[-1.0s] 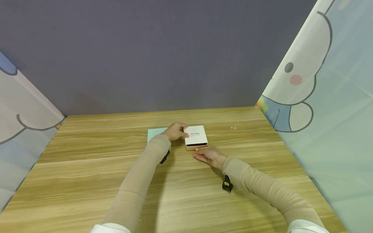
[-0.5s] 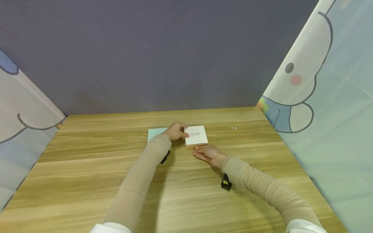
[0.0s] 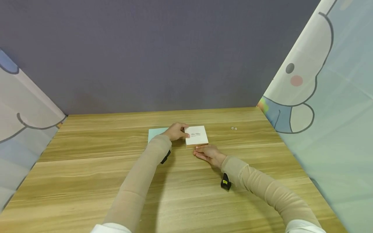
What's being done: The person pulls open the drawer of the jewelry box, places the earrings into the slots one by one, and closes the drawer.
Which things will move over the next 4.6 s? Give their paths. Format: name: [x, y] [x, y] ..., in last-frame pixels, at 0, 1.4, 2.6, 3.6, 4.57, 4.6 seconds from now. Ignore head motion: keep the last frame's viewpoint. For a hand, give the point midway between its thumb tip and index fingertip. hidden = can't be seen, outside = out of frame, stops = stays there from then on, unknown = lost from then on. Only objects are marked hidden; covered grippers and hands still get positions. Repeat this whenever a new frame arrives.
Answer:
left hand: [189, 132] [185, 134] [141, 139] [150, 132] unknown
right hand: [194, 151] [207, 155] [173, 165] [157, 155] stops

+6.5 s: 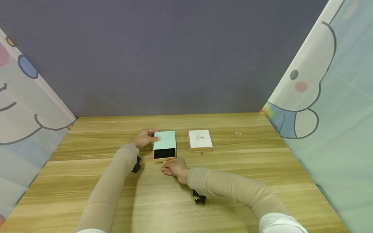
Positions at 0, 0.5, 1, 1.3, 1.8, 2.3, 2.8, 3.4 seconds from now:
right hand: [160, 166] [160, 167] [160, 167] [161, 170] [173, 167] [194, 152] [216, 133] [232, 129]

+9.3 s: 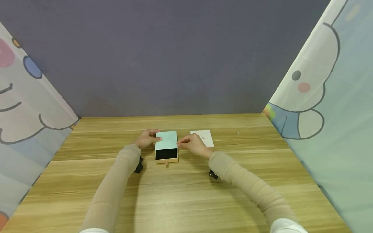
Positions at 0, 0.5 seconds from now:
small silver stud earring: [177, 145] [169, 150]
right hand: [176, 147] [168, 151]

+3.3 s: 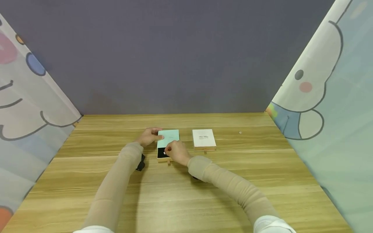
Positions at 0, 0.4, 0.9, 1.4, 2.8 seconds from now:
right hand: [162, 155] [162, 154] [163, 153] [173, 146] [232, 126]

